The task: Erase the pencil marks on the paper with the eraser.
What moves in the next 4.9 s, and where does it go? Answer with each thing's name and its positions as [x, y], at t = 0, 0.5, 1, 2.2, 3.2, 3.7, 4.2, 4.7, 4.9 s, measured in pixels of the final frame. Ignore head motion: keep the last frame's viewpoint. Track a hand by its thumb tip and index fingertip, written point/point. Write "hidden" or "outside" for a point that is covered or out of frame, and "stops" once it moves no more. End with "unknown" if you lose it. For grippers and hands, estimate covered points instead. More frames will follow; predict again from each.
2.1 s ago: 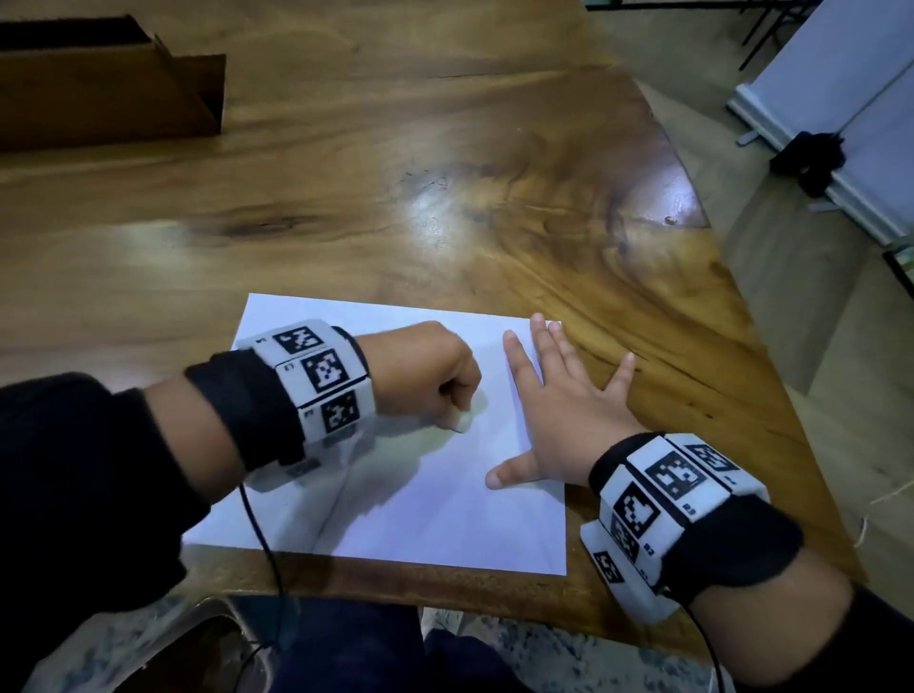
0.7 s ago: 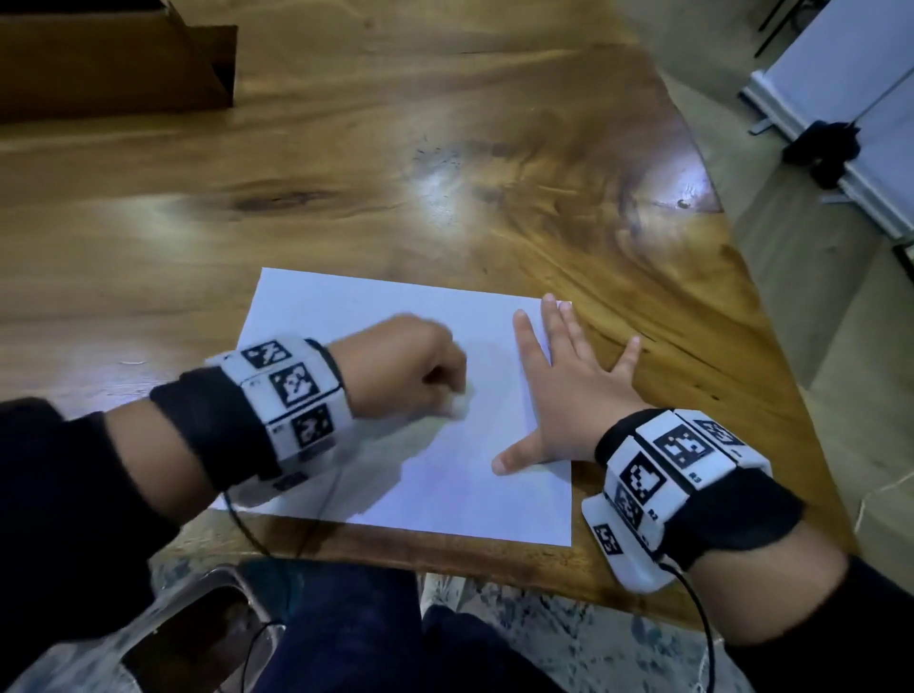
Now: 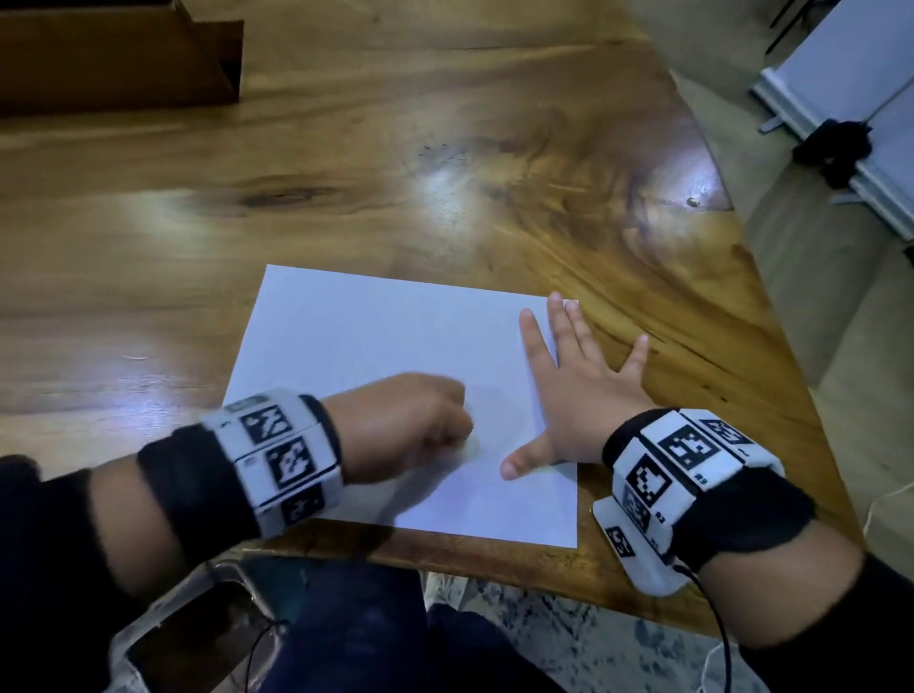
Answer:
white sheet of paper: [408, 403] [407, 402] [423, 367] [421, 363] [421, 363] [421, 363] [430, 372] [421, 372] [421, 372]
small white eraser: [460, 447] [410, 422] [459, 372] [448, 444] [487, 410] [474, 445] [512, 305] [494, 394] [532, 308]
left hand: [454, 446]/[444, 453] [407, 413]/[437, 392] [458, 366]/[465, 351] [458, 433]/[455, 431] [489, 404]/[481, 403] [468, 440]/[466, 445] [520, 303]/[520, 291] [498, 390]/[495, 381] [537, 307]/[535, 294]
right hand: [494, 484]/[529, 315] [491, 476]/[521, 321] [478, 469]/[498, 319] [479, 470]/[503, 315] [478, 472]/[512, 309] [479, 470]/[513, 311] [527, 449]/[575, 295] stops

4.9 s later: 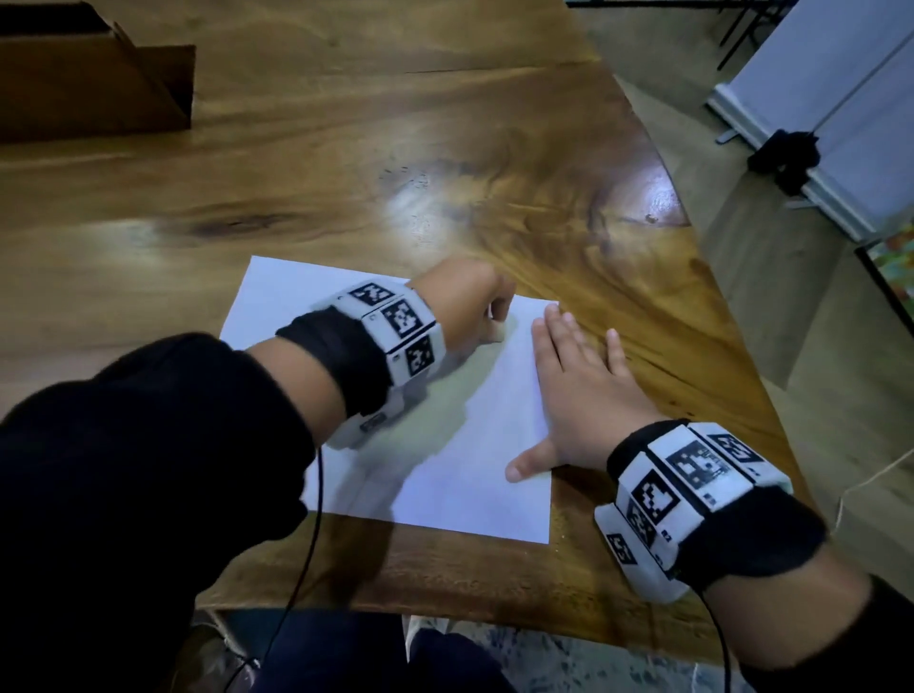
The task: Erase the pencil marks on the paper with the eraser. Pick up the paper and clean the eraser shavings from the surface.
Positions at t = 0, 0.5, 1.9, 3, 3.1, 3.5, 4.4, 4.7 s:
white sheet of paper: [388, 400] [388, 400] [388, 400] [391, 437] [390, 436] [400, 435] [382, 452] [242, 490]
small white eraser: [497, 330] [508, 372] [454, 471] [392, 244] stops
left hand: [502, 329]/[500, 315] [511, 365]/[510, 359] [447, 459]/[447, 462] [293, 340]/[312, 298] [256, 431]/[273, 371] [237, 499]/[250, 419] [192, 487]/[196, 451] [10, 592]/[24, 571]
right hand: [496, 478]/[540, 315] [495, 477]/[540, 317] [500, 486]/[534, 320] [503, 367]/[541, 294] [505, 367]/[545, 299] [514, 365]/[541, 329] [521, 373]/[519, 376] [392, 381]/[385, 372]

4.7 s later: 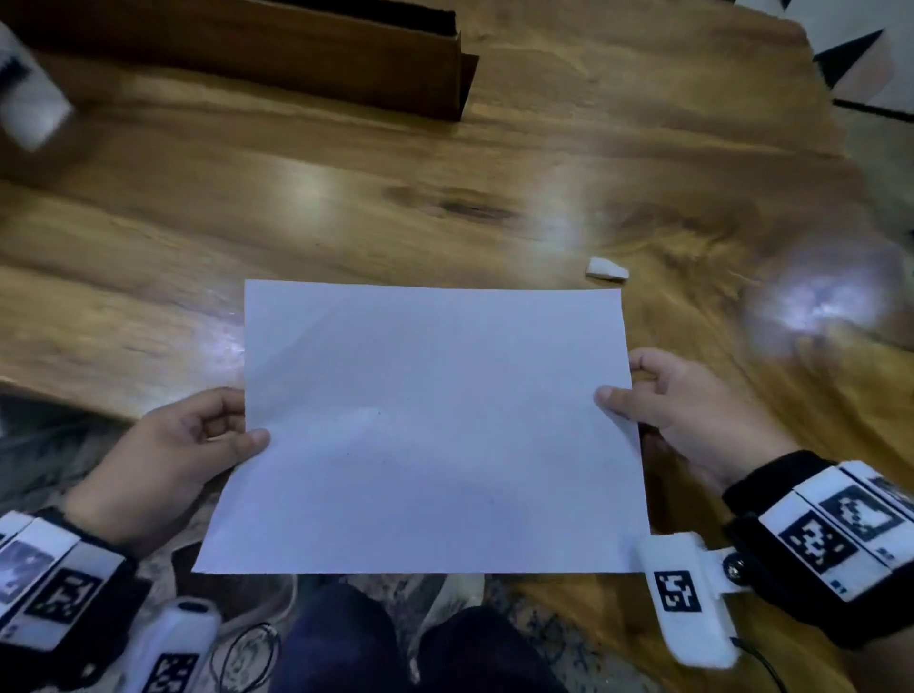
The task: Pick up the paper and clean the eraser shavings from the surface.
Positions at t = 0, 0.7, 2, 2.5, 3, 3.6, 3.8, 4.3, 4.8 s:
white sheet of paper: [431, 429] [106, 536] [127, 688] outside outside outside outside outside outside
left hand: [293, 430]/[287, 419] outside outside outside outside outside outside outside outside
right hand: [597, 390]/[593, 380] [224, 457]/[187, 447] [139, 658]/[127, 606] [201, 647]/[195, 613] [201, 654]/[195, 623] outside/[119, 663] [181, 672]/[166, 645] [230, 616]/[220, 586] [180, 642]/[175, 607]

